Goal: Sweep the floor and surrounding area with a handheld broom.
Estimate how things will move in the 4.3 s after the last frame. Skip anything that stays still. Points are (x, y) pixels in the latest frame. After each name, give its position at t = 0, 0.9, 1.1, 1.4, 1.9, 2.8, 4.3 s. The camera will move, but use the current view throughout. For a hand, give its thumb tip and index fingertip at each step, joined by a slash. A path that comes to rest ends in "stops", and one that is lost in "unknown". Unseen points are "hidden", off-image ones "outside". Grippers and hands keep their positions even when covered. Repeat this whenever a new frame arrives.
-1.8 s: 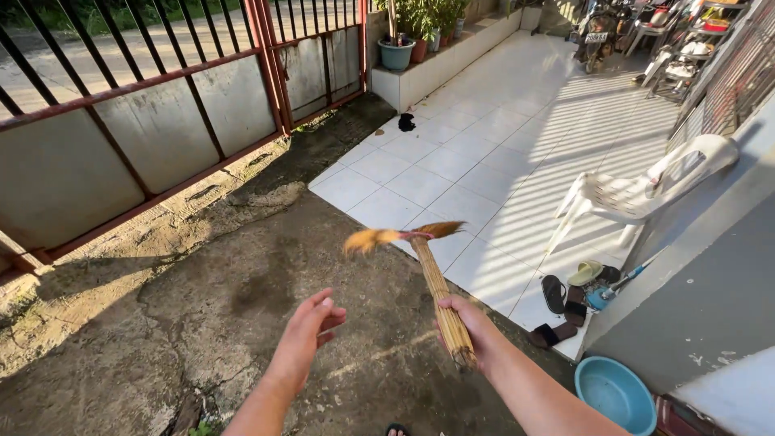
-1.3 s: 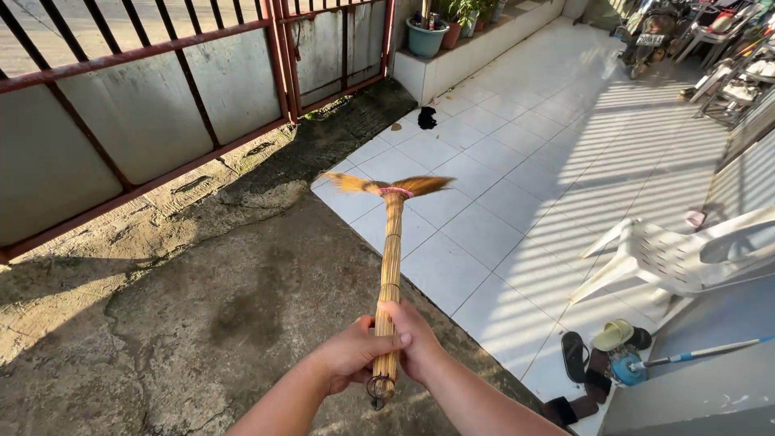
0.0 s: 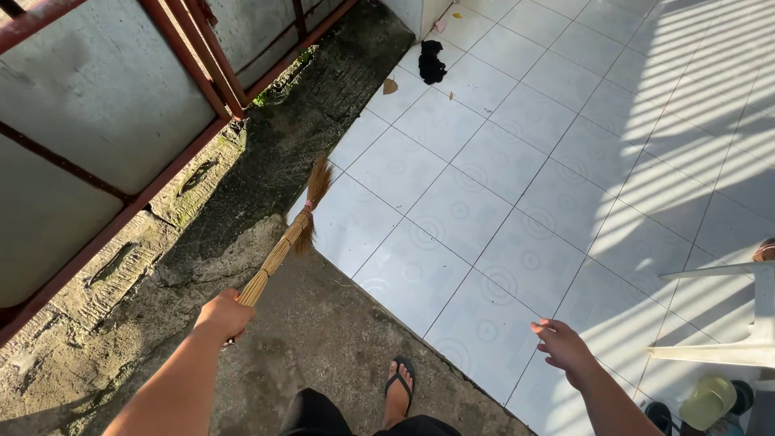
handheld straw broom: (279, 252) (288, 73) (320, 41) (366, 17) outside outside outside
left hand: (248, 313)/(239, 295) (247, 115)/(242, 109) (284, 83)/(279, 81) (337, 52)/(332, 56) (381, 24)/(378, 29) outside outside
right hand: (533, 325)/(541, 326) (500, 146)/(499, 161) (528, 144)/(519, 163) (568, 111)/(553, 132) (596, 41)/(580, 64) outside outside

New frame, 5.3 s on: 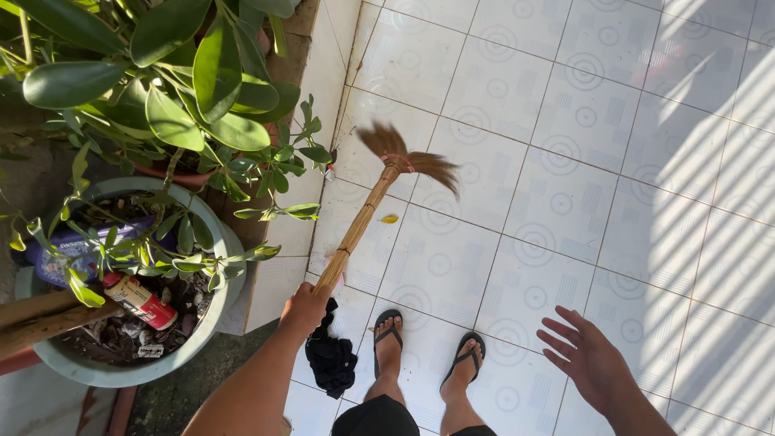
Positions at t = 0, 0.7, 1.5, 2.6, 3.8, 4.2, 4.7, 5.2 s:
handheld straw broom: (364, 216) (402, 271) (378, 328) (363, 306) (334, 303) (408, 208) (423, 211) (478, 167)
pink wrapper: (329, 269) (329, 269) (329, 269) (329, 269) (329, 269) (384, 196) (457, 125) (448, 104)
small yellow leaf: (389, 219) (389, 219) (389, 219) (389, 219) (389, 219) (408, 198) (434, 169) (461, 139)
left hand: (333, 289)/(319, 298) (432, 312)/(458, 327) (347, 348)/(345, 334) (186, 404)/(212, 363) (184, 364)/(207, 321) (256, 321)/(267, 288) (304, 257)/(302, 228) (297, 176)/(316, 159)
right hand: (579, 315)/(559, 313) (426, 308)/(429, 329) (438, 350)/(441, 325) (398, 305)/(400, 290) (361, 277)/(361, 267) (439, 202)/(440, 192) (459, 204)/(453, 194) (492, 188)/(495, 176)

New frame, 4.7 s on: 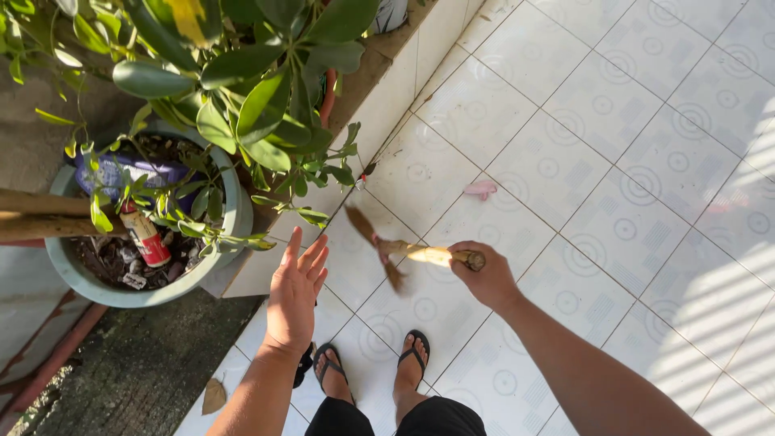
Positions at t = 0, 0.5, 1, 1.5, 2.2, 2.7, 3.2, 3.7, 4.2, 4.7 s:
handheld straw broom: (419, 253) (487, 234) (359, 207) (418, 187) (436, 169) (410, 141) (480, 102) (514, 124) (492, 114) (594, 159)
pink wrapper: (481, 189) (480, 167) (487, 169) (487, 169) (487, 169) (487, 169) (487, 169) (487, 169) (487, 169) (547, 169)
small yellow leaf: (446, 217) (491, 192) (570, 180) stops
small red and silver wrapper: (361, 180) (361, 180) (361, 180) (361, 180) (361, 180) (361, 180) (361, 180) (507, 76) (557, 134) (557, 134)
left hand: (288, 254)/(301, 226) (313, 181)/(339, 170) (307, 165)/(322, 152) (289, 199)/(302, 186) (264, 239)/(276, 220) (315, 143)/(320, 124) (394, 68)/(392, 69) (404, 47)/(396, 59) (440, 25)/(437, 39) (454, 47)/(452, 62)
right hand: (454, 261)/(454, 249) (492, 259)/(499, 249) (377, 213)/(382, 207) (425, 204)/(432, 199) (441, 191)/(448, 188) (425, 148)/(431, 147) (496, 116)/(502, 113) (531, 134)/(534, 136) (509, 129)/(513, 124) (600, 178)/(608, 175)

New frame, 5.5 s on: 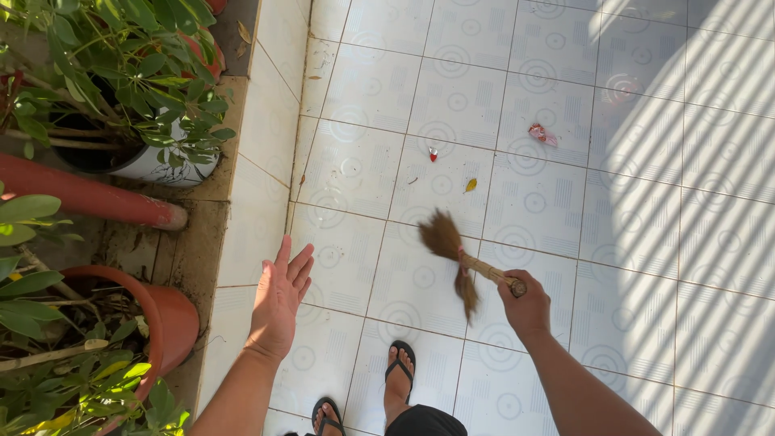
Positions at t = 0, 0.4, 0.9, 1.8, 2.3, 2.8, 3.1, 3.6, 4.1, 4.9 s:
handheld straw broom: (482, 268) (486, 211) (289, 157) (375, 114) (350, 153) (439, 110) (369, 51) (323, 62) (270, 38) outside
left hand: (264, 261)/(286, 237) (364, 237)/(369, 231) (216, 112)/(234, 94) (192, 94)/(235, 94) (181, 76)/(229, 81) (253, 97)/(285, 102) (358, 67)/(377, 102) (326, 67)/(330, 74) (262, 61)/(267, 69) outside/(288, 7)
right hand: (499, 282)/(504, 278) (504, 234)/(511, 228) (314, 163)/(321, 158) (388, 128)/(397, 125) (369, 162)/(377, 159) (441, 125)/(452, 122) (378, 65)/(395, 63) (389, 35)/(395, 34) (491, 21)/(497, 35) outside

